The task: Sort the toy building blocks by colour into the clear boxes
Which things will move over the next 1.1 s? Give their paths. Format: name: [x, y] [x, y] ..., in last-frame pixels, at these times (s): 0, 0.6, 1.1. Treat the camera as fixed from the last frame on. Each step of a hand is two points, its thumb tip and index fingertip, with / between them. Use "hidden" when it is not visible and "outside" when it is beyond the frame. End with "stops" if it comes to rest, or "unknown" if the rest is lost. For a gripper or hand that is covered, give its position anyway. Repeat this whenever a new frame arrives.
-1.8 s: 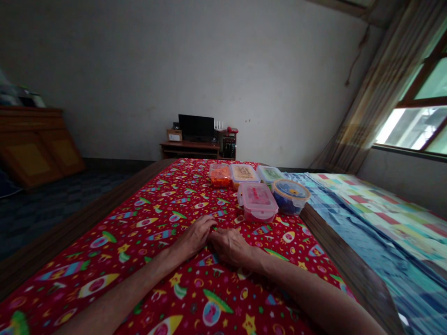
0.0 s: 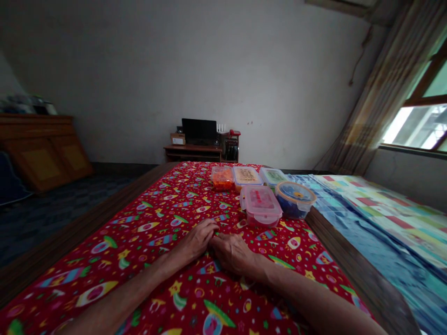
left hand: [211, 231]/[219, 230] [217, 180]/[217, 182] [216, 179]/[220, 179]

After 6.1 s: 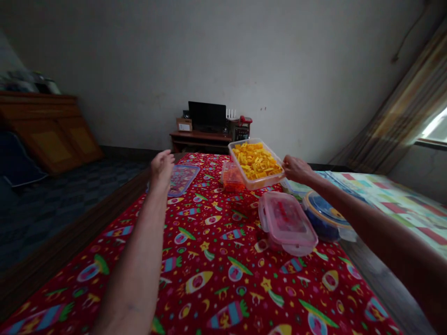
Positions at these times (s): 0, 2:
clear box for yellow blocks: [256, 165] [209, 230]
bunch of yellow blocks: [256, 161] [208, 228]
left hand: [164, 160]/[164, 155] [190, 196]/[193, 198]
right hand: [286, 166]/[285, 166] [308, 178]/[312, 178]

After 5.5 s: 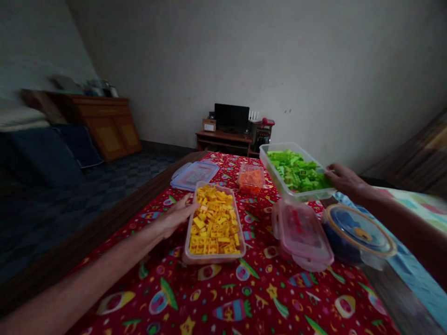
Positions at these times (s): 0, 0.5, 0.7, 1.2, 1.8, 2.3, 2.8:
clear box for yellow blocks: [214, 223] [183, 229] [188, 231] [202, 238] [181, 231] [173, 228] [173, 215]
clear box for green blocks: [295, 172] [232, 210] [222, 213] [222, 213] [224, 203] [228, 192] [230, 185]
bunch of yellow blocks: [214, 221] [192, 222] [197, 226] [210, 235] [197, 238] [191, 245] [184, 214]
bunch of green blocks: [296, 171] [232, 206] [223, 209] [223, 212] [218, 225] [224, 239] [223, 224]
left hand: [205, 203]/[201, 194] [187, 193]/[177, 181] unknown
right hand: [324, 171]/[321, 174] [256, 201]/[252, 194] [237, 208]/[234, 197] [226, 223]/[221, 207] [226, 221]/[223, 205] [230, 218]/[223, 200] [240, 208]/[233, 192]

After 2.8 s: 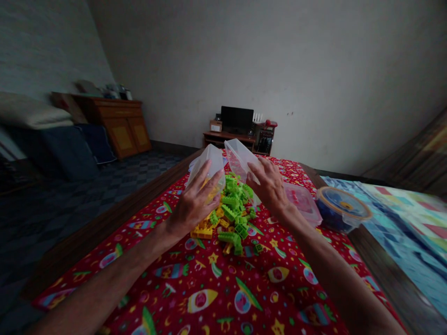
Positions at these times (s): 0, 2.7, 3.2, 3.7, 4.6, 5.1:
clear box for yellow blocks: [207, 174] hidden [292, 175] [288, 174] stops
clear box for green blocks: [242, 162] hidden [320, 182] [317, 181] [313, 180] [313, 180]

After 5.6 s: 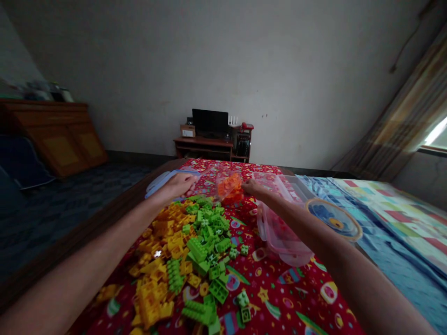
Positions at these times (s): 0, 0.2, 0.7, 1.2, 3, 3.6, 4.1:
small clear box for orange blocks: [230, 189] [229, 189] [220, 197] [215, 184] [241, 187] stops
small clear lid: [186, 177] [162, 188] [151, 188] [141, 189] [156, 165] [175, 180] [176, 181]
bunch of orange blocks: [230, 190] [231, 187] [219, 201] [215, 225] stops
left hand: [198, 180]/[193, 188] [175, 193]/[176, 200] unknown
right hand: [245, 189]/[244, 193] [243, 187]/[243, 190] [234, 193]/[229, 192] [229, 201]/[215, 193] [257, 188]/[258, 196] [284, 194]/[282, 196] [284, 207]/[282, 206]

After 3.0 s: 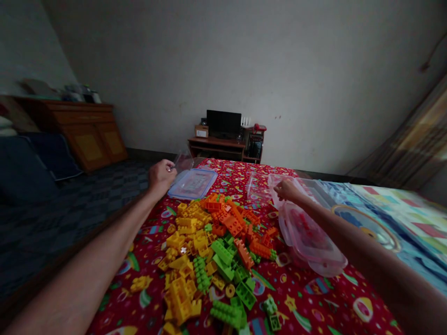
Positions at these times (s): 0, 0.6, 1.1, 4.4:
small clear lid: [182, 162] [196, 178] [197, 179] hidden
pink-rimmed clear lid: [311, 234] [311, 234] [311, 234] [196, 178]
left hand: [176, 171]/[177, 169] [192, 181]/[191, 182] unknown
right hand: [276, 189]/[277, 198] [307, 197]/[304, 200] [306, 211]/[303, 210] [331, 272]/[313, 261]

